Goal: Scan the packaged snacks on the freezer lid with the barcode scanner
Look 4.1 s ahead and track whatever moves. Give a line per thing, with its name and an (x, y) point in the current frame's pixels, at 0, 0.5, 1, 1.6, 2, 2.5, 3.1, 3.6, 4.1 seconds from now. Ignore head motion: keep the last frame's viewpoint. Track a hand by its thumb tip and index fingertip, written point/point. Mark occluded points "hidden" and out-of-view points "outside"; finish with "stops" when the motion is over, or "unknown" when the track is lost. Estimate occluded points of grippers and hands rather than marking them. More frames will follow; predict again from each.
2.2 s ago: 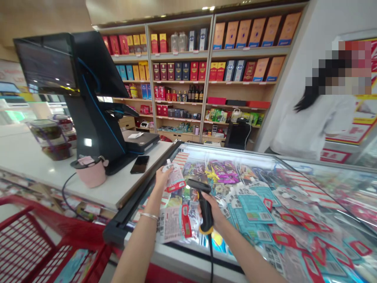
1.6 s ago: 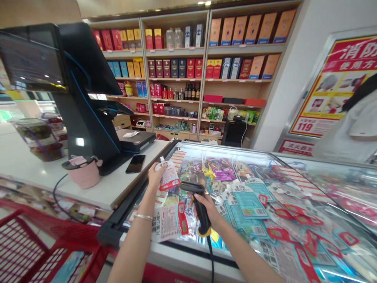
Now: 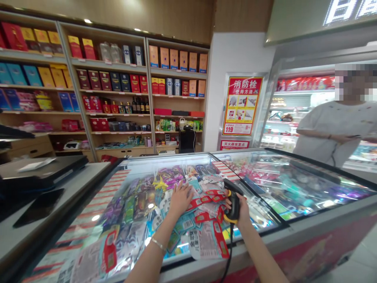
black and yellow barcode scanner: (234, 200) (233, 201) (180, 194) (138, 218) (140, 216) (139, 214) (140, 214) (144, 208) (222, 202)
red and white spouted snack pouch: (196, 194) (190, 196) (189, 198) stops
red and white spouted snack pouch: (94, 259) (94, 259) (94, 259) (90, 255) (99, 197) (104, 198) (106, 198) (105, 198) hidden
left hand: (193, 193)/(193, 187) (188, 188)/(188, 183) (111, 180)/(111, 178) (96, 249)/(99, 242) (95, 191)/(102, 191) (104, 193)/(108, 193) (106, 194)/(110, 194) (102, 194)/(106, 194) unknown
right hand: (235, 193)/(228, 192) (233, 192)/(227, 192) (179, 185)/(174, 188) (133, 205)/(128, 215) (137, 204)/(132, 212) (136, 202)/(133, 205) (137, 202)/(132, 205) (142, 196)/(136, 200) (219, 193)/(215, 194)

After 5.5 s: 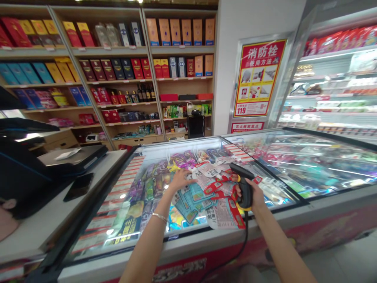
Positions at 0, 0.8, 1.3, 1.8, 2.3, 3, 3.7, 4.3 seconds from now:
black and yellow barcode scanner: (245, 186) (225, 181) (212, 196) (215, 195) (215, 190) (153, 193) (150, 204) (152, 204)
teal spouted snack pouch: (193, 193) (174, 170) (174, 170) (174, 169) (173, 168) (110, 192) (119, 194) (120, 194)
left hand: (195, 180)/(192, 174) (165, 160)/(167, 162) (165, 159)/(167, 160) (165, 159)/(167, 161) (163, 159)/(164, 159) (98, 185)/(98, 181) (118, 187)/(116, 184) (117, 188)/(116, 184)
right hand: (245, 179)/(235, 178) (221, 172)/(213, 173) (210, 186)/(203, 191) (212, 186)/(207, 188) (213, 181)/(204, 184) (151, 180)/(145, 186) (145, 194)/(141, 198) (146, 194)/(142, 197)

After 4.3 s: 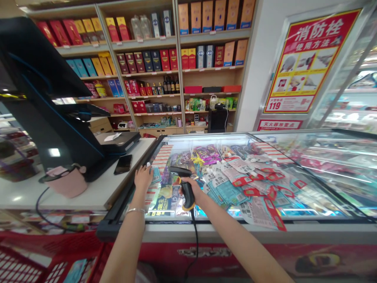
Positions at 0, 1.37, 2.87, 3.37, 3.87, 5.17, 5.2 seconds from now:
black and yellow barcode scanner: (187, 188) (262, 175) (259, 186) (260, 187) (242, 175) (183, 191) (184, 191)
red and white spouted snack pouch: (236, 176) (234, 173) (213, 157) (199, 154) (183, 151) (151, 176) (151, 176)
left hand: (152, 169)/(150, 166) (221, 163)/(217, 167) (206, 153)/(205, 152) unknown
right hand: (182, 178)/(178, 180) (258, 164)/(252, 168) (258, 179)/(251, 179) (258, 180)/(250, 179) (239, 166)/(231, 168) (177, 179)/(175, 183) (177, 179)/(175, 183)

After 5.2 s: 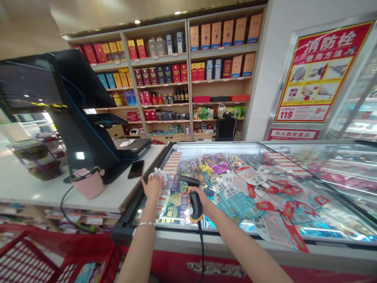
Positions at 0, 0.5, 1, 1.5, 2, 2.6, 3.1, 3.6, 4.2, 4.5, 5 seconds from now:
black and yellow barcode scanner: (194, 199) (234, 185) (291, 191) (290, 193) (280, 190) (259, 189) (221, 184) (188, 187) (201, 184) (246, 176) (271, 188)
red and white spouted snack pouch: (252, 177) (252, 177) (252, 177) (249, 174) (241, 168) (230, 166) (169, 154) (157, 174) (158, 174) (155, 175) (155, 175)
red and white spouted snack pouch: (238, 186) (238, 186) (238, 186) (238, 186) (238, 186) (238, 186) (238, 186) (238, 186) (238, 186) (238, 186) (249, 184)
left hand: (160, 177)/(161, 177) (186, 162)/(182, 159) (248, 173)/(237, 173) (250, 177)/(236, 170) (234, 168)/(226, 152) (224, 169)/(217, 154) (167, 161)/(161, 151) (152, 174)/(148, 172) (154, 172)/(152, 170) (182, 162)/(180, 156) (234, 182)/(225, 173)
right hand: (188, 187)/(186, 190) (228, 173)/(225, 175) (288, 179)/(284, 179) (288, 183)/(283, 182) (275, 178)/(270, 179) (253, 176)/(249, 177) (216, 173)/(214, 174) (184, 177)/(182, 180) (196, 174)/(195, 176) (239, 164)/(241, 167) (268, 177)/(268, 179)

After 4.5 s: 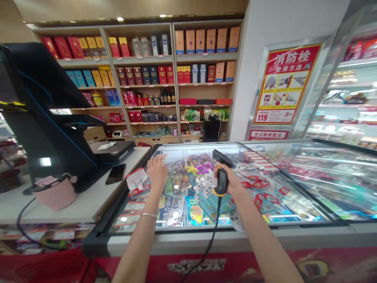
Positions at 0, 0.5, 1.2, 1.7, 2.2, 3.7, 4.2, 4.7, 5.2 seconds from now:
black and yellow barcode scanner: (222, 174) (245, 183) (246, 187) (245, 188) (235, 180) (182, 186) (231, 171) (246, 184) (248, 188)
red and white spouted snack pouch: (207, 182) (225, 181) (216, 164) (215, 164) (186, 154) (153, 170) stops
teal spouted snack pouch: hidden hidden (215, 183) (215, 183) (215, 183) (215, 183) (215, 183) (216, 183) (213, 173)
left hand: (164, 164)/(163, 158) (216, 180)/(208, 172) (207, 168)/(205, 165) (208, 169)/(208, 166) (182, 159)/(181, 158) (140, 165)/(140, 165) (183, 155)/(182, 152) (214, 184)/(202, 175) (208, 171)/(205, 166)
right hand: (217, 164)/(218, 166) (242, 173)/(242, 176) (242, 176)/(239, 176) (241, 177)/(237, 177) (232, 170)/(229, 170) (179, 175)/(177, 176) (229, 163)/(227, 161) (243, 175)/(240, 176) (244, 177)/(238, 177)

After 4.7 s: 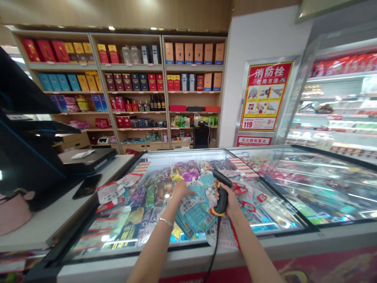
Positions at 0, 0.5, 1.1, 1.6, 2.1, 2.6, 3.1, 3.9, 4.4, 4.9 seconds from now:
black and yellow barcode scanner: (222, 193) (223, 197) (222, 201) (219, 195) (153, 200) (150, 206) (154, 200) (236, 188) (234, 193) (233, 197)
teal spouted snack pouch: (196, 193) (193, 182) (183, 171) (165, 169) (112, 186) (117, 189) (116, 191) (112, 191) stops
teal spouted snack pouch: (207, 180) (207, 180) (207, 180) (207, 180) (207, 180) (207, 180) (207, 180) (207, 180) (205, 176) (203, 172)
left hand: (194, 194)/(184, 184) (188, 180)/(186, 175) (176, 169)/(173, 167) (158, 167)/(155, 165) (103, 184)/(98, 179) (115, 187)/(114, 183) (114, 183)/(112, 181) (202, 179)/(198, 176) unknown
right hand: (219, 184)/(217, 185) (219, 187)/(214, 186) (216, 192)/(212, 192) (215, 185)/(209, 185) (151, 190)/(145, 192) (149, 195)/(145, 198) (153, 188)/(150, 189) (234, 178)/(229, 179) (231, 183)/(228, 187) (228, 185)/(225, 188)

